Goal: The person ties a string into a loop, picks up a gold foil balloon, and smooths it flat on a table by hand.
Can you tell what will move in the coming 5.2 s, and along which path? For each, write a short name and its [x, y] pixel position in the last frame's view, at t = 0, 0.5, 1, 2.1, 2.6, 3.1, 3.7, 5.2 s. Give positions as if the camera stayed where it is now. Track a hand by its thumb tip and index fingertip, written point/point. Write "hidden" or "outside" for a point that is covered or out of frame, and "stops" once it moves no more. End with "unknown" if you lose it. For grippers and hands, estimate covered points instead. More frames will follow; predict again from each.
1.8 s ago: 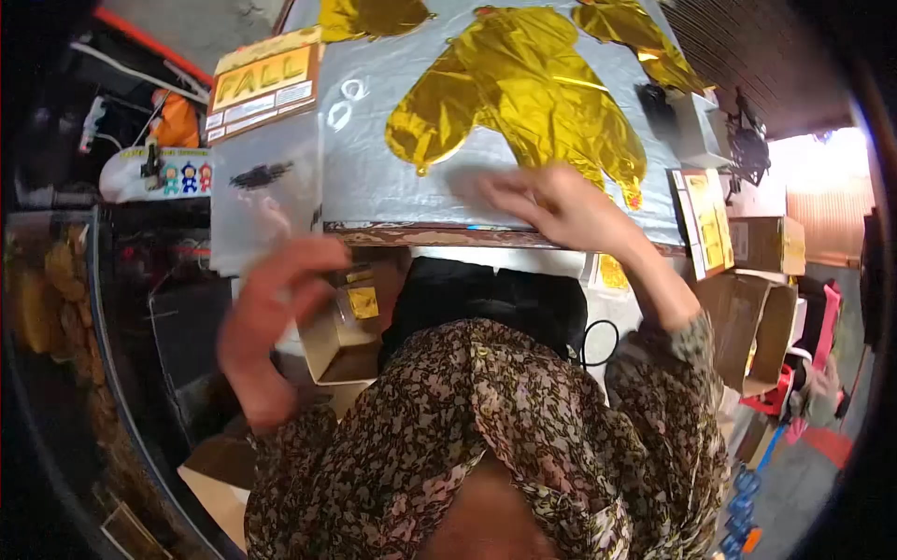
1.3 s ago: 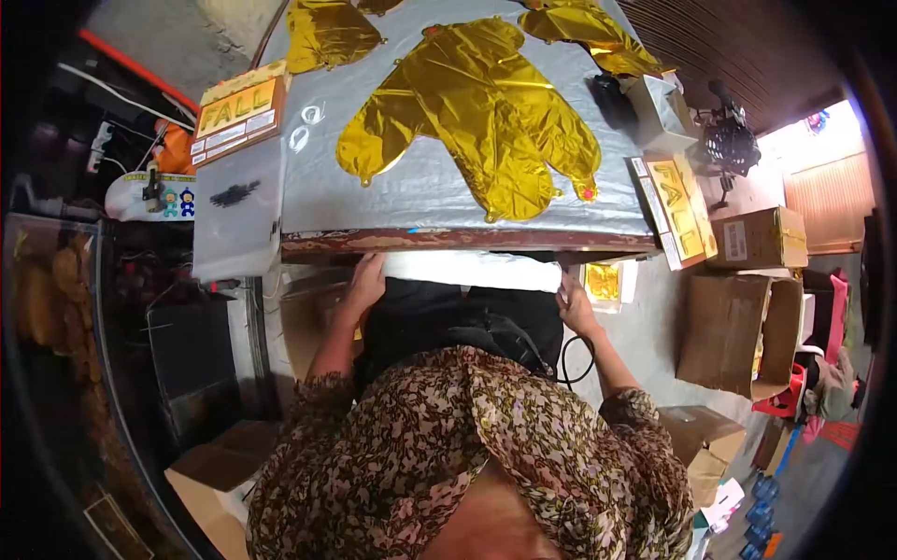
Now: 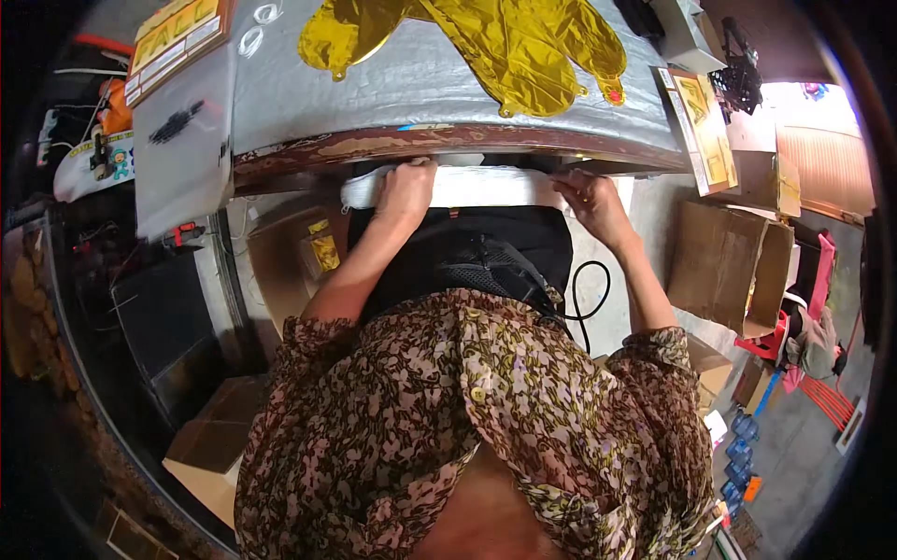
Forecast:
white string loop: hidden [452, 166] [451, 172] [458, 174] [456, 173] [452, 176] [448, 177] [590, 66]
left hand: [431, 174]/[424, 175] [430, 174]/[431, 167] [435, 179]/[437, 171] [454, 181]/[452, 178] [449, 183]/[447, 179] [446, 183]/[445, 179] [447, 187]/[444, 183] [587, 54]/[560, 62]
right hand: [563, 189]/[557, 182] [483, 177]/[476, 165] [465, 175]/[467, 171] [469, 174]/[469, 167] [464, 178]/[465, 174] [460, 178]/[461, 178] [462, 179]/[465, 172] [607, 63]/[575, 79]

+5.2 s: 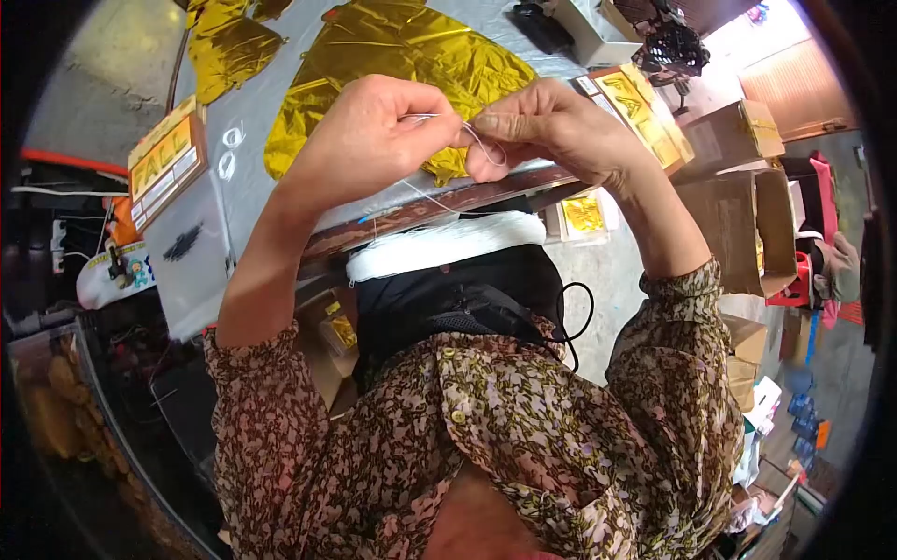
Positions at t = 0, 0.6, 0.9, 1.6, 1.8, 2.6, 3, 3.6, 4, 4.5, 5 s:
white string loop: [468, 130] [459, 143] [465, 162] [464, 191] [473, 166] [468, 160] [481, 130] [482, 138] [477, 150] [477, 148] [432, 46]
stack of FALL cards: [638, 116] [638, 116] [638, 116] [623, 116] [617, 110] stops
left hand: [455, 126]/[443, 138] [434, 131]/[428, 155] [442, 160]/[443, 186] [451, 178]/[447, 202] [466, 153]/[461, 178] [447, 140]/[443, 163] [482, 158]/[486, 180] [469, 137]/[475, 159] [463, 130]/[470, 149] [436, 120]/[443, 140] [420, 106]/[428, 139]
right hand: [481, 121]/[466, 143] [485, 156]/[469, 167] [574, 111]/[595, 51] [671, 126]/[684, 135] [636, 84]/[616, 71] [495, 173]/[482, 187] [497, 112]/[479, 98] [497, 148]/[484, 144] [492, 161]/[474, 165] [503, 155]/[490, 173] [476, 100]/[436, 17]

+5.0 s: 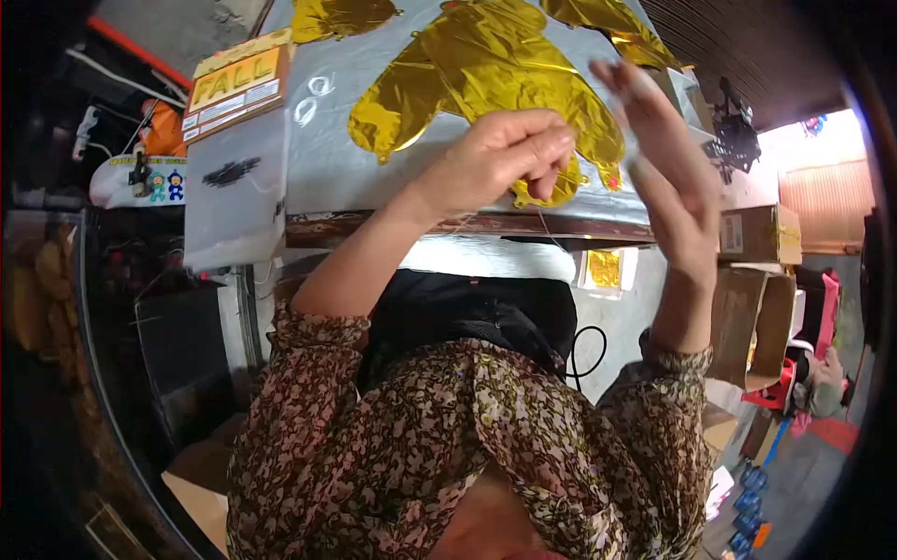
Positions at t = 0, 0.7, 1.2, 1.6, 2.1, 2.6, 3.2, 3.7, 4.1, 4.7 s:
white string loop: [603, 98] [559, 110] [583, 44] [532, 149] [511, 124] [509, 128] [521, 179] [520, 203] [443, 79] [327, 59]
left hand: [568, 141]/[560, 170] [552, 100]/[551, 126] [530, 104]/[534, 126] [511, 93]/[510, 122] [494, 102]/[488, 123] [489, 140]/[510, 116] [499, 193]/[498, 178] [503, 236]/[488, 207] [428, 77]/[423, 78] [311, 59]/[306, 60]
right hand: [625, 161]/[619, 79] [582, 161]/[570, 97] [596, 113]/[584, 32] [576, 174]/[530, 138] [511, 144]/[509, 143] [518, 136]/[496, 139] [518, 200]/[502, 193] [518, 223]/[511, 206] [542, 133]/[514, 49] [568, 284]/[559, 257]

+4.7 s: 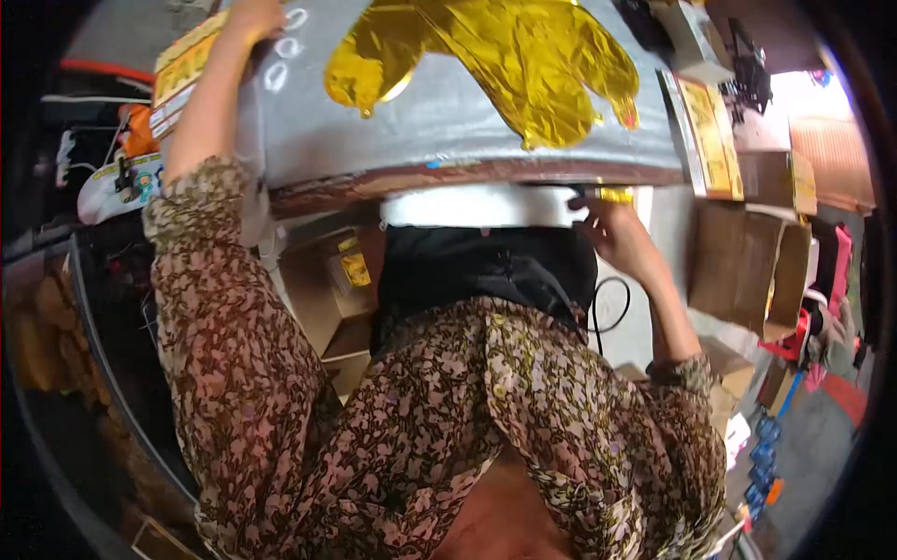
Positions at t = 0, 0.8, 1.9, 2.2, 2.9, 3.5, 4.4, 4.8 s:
white string loop: hidden hidden [503, 213] [535, 202] [539, 107] [559, 123] [575, 88] [580, 81]
white string bundle: [481, 206] [507, 206] [492, 208] stops
left hand: [276, 23]/[271, 25] [499, 215]/[506, 209] [497, 217]/[495, 211] [477, 222]/[467, 215] [519, 96]/[513, 111] [543, 105]/[529, 105] [562, 113]/[571, 129] [551, 55]/[553, 82]
right hand: [586, 232]/[574, 203] [599, 220]/[598, 203] [518, 216]/[513, 209] [525, 222]/[521, 215] [598, 107]/[573, 104] [571, 123]/[546, 134] [613, 56]/[583, 45] [603, 100]/[577, 94]

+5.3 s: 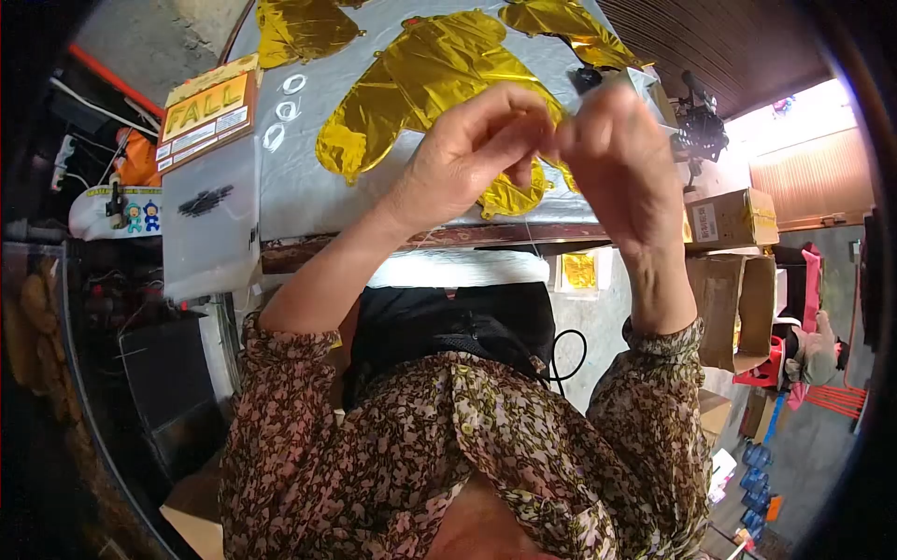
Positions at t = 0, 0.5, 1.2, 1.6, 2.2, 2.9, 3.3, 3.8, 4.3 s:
white string loop: [561, 119] [547, 89] [537, 131] [541, 112] [564, 28] [526, 111] [527, 12] [484, 90] [463, 140]
left hand: [542, 129]/[559, 139] [515, 99]/[517, 126] [512, 103]/[511, 127] [517, 76]/[508, 109] [513, 65]/[523, 92] [490, 55]/[493, 87] [500, 84]/[504, 115] [475, 83]/[469, 115] [459, 159]/[470, 123]
right hand: [636, 126]/[597, 120] [573, 99]/[556, 101] [545, 133]/[526, 129] [572, 141]/[532, 115] [579, 100]/[558, 31] [568, 187]/[510, 108] [541, 80]/[515, 4] [495, 125]/[481, 89] [472, 155]/[458, 154]

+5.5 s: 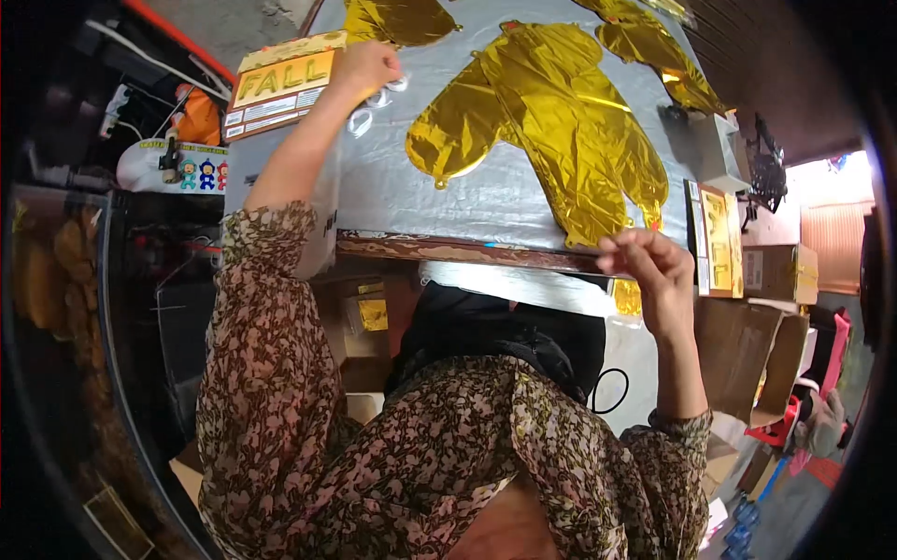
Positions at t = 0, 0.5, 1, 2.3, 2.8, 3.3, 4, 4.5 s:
gold foil letter balloon: [540, 115] [540, 115] [586, 116] [543, 115] [535, 112] [536, 97] [550, 76] [545, 69]
white string loop: [397, 83] [372, 55] stops
left hand: [395, 76]/[390, 69] [405, 70]/[414, 53] [446, 114]/[439, 103] [513, 114]/[510, 120] [529, 113]/[505, 113] [486, 96]/[470, 93] [486, 81]/[468, 64] [488, 78]/[472, 58]
right hand: [630, 243]/[616, 238] [608, 325]/[613, 298] [622, 312]/[623, 296] [573, 182]/[581, 162] [576, 139]/[581, 137] [547, 125]/[549, 126] [592, 107]/[608, 85] [596, 106]/[608, 83]

